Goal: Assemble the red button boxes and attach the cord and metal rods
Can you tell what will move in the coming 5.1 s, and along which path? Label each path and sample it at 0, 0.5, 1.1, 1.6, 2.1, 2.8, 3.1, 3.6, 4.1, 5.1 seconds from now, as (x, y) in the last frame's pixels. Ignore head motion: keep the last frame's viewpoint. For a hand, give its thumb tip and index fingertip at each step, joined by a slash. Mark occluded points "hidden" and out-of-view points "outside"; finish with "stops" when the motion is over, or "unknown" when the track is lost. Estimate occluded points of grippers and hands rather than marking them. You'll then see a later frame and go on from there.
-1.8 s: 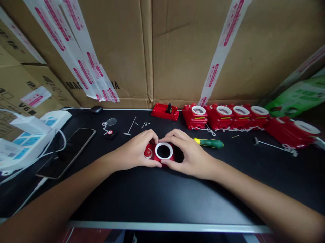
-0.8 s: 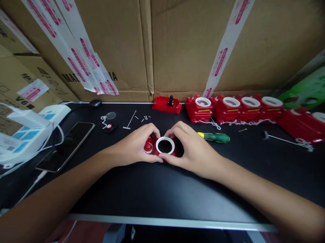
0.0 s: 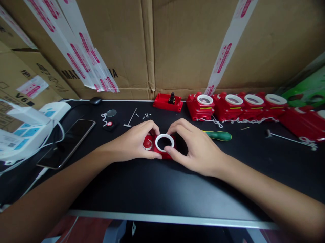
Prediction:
red box cover with white ring: (160, 146) (159, 143) (156, 143) (154, 144) (160, 147) (156, 150) (154, 149) (159, 149) (165, 147) (168, 151)
right hand: (166, 148)/(170, 140) (181, 128)/(174, 122) (167, 149)/(161, 126) (168, 150)/(161, 127) (167, 160)/(158, 132) (166, 157)/(160, 129) (166, 155)/(160, 129) (167, 159)/(159, 134) (171, 152)/(164, 131) (164, 155)/(162, 129)

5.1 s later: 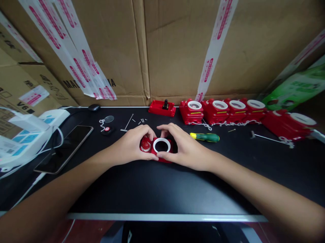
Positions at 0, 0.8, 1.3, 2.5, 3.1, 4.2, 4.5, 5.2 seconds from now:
red box cover with white ring: (157, 148) (157, 149) (157, 135) stops
red box base: (162, 109) (162, 109) (162, 101) (139, 161) (145, 162) (151, 162) stops
black square piece with red-white button: (107, 131) (107, 131) (107, 131) (127, 122) (146, 150) (155, 153) stops
left hand: (159, 159)/(152, 142) (156, 159)/(151, 145) (105, 107)/(107, 102) (131, 133)/(129, 117) (149, 163)/(143, 152) (153, 152)/(152, 149) (153, 154)/(156, 149) (153, 156)/(157, 151)
right hand: (158, 156)/(156, 132) (163, 128)/(160, 123) (168, 108)/(169, 109) (159, 164)/(154, 165) (168, 151)/(163, 152) (167, 156)/(160, 159) (165, 158)/(164, 162) (166, 162)/(167, 163)

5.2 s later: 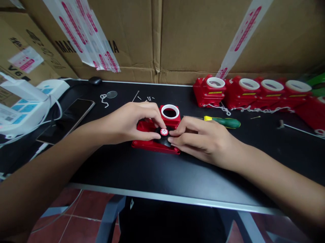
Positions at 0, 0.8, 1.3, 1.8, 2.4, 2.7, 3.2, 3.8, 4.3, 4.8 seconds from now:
clear round disc: (112, 95) (112, 95) (112, 95) (113, 95) (159, 126) (161, 129) (166, 130) stops
left hand: (160, 136)/(165, 132) (124, 76)/(121, 80) (115, 96)/(112, 89) (115, 97)/(111, 90) (153, 132)/(162, 118) (157, 134)/(166, 125) (165, 137)/(170, 126) (165, 137)/(171, 123) (159, 143)/(171, 117) (163, 142)/(170, 121)
right hand: (175, 144)/(176, 146) (180, 135)/(187, 133) (182, 128)/(174, 115) (180, 130)/(172, 116) (187, 117)/(182, 106) (186, 119)/(181, 107) (185, 121)/(179, 109) (189, 119)/(179, 113) (188, 133)/(169, 133) (186, 133)/(167, 133)

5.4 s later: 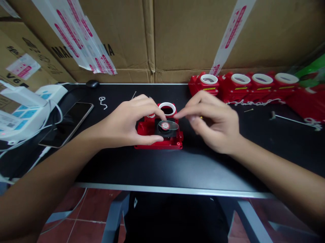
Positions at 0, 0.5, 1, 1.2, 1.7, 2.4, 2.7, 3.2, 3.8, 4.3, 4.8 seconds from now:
red box cover with white ring: (162, 113) (162, 113) (162, 113) (162, 113) (162, 113) (160, 112) (160, 112) (154, 95) (158, 115) (158, 127) (160, 130)
left hand: (162, 137)/(165, 122) (161, 138)/(166, 122) (161, 138)/(166, 120) (161, 139)/(167, 119) (148, 109)/(151, 101) (150, 113)/(152, 103) (151, 114)/(154, 103) (144, 97)/(141, 81) (143, 117)/(138, 101) (145, 127)/(143, 118) (145, 128)/(145, 123)
right hand: (191, 115)/(176, 118) (178, 138)/(167, 130) (176, 134)/(166, 128) (181, 123)/(170, 121) (184, 111)/(176, 112) (177, 113)/(173, 103) (177, 114)/(171, 104) (183, 107)/(179, 92) (177, 136)/(173, 99) (177, 145)/(168, 114) (177, 146)/(169, 119)

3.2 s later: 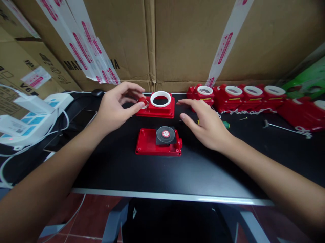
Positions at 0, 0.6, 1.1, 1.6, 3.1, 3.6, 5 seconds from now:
red box cover with white ring: (155, 105) (159, 123) (159, 134) (160, 136) (161, 138) (162, 137) (168, 136)
red box base: (158, 143) (158, 143) (158, 143) (159, 150) (160, 151) (162, 151) (168, 147)
left hand: (146, 107)/(144, 92) (145, 125)/(141, 111) (147, 134)/(146, 126) (147, 135)/(147, 130) (159, 145)/(167, 134) (160, 152)/(169, 134) (171, 151)/(172, 129)
right hand: (181, 116)/(178, 103) (177, 143)/(173, 110) (177, 151)/(168, 123) (177, 152)/(169, 127) (176, 154)/(171, 130) (177, 156)/(172, 132) (181, 153)/(176, 130)

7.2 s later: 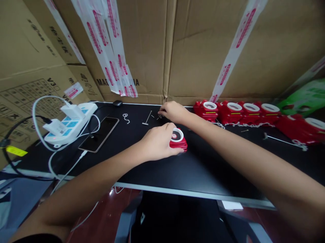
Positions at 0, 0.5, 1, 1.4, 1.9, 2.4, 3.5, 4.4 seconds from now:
red box cover with white ring: (176, 138) (174, 140) (173, 139) (173, 139) (170, 141) (173, 145) stops
red box base: (178, 147) (177, 148) (176, 148) (176, 148) (173, 151) (176, 155) stops
black square piece with red-white button: (175, 136) (173, 137) (172, 136) (172, 136) (169, 139) (172, 141) stops
clear round disc: (176, 136) (174, 136) (172, 135) (172, 136) (169, 138) (172, 142) (172, 141) (170, 141)
small silver screw: hidden hidden (189, 129) (186, 134) (186, 138) (181, 134) (180, 136) hidden
left hand: (182, 150)/(175, 134) (181, 152)/(178, 135) (180, 152)/(178, 136) (181, 152)/(176, 137) (175, 155)/(174, 139) (178, 159)/(176, 142) (178, 159)/(177, 141) (176, 159)/(173, 141)
right hand: (160, 112)/(160, 113) (159, 118)/(161, 117) (191, 127)/(187, 127) (188, 136)/(185, 134) (188, 138)/(186, 138) (182, 133)/(180, 132) (181, 137)/(184, 137) (191, 144)/(181, 136)

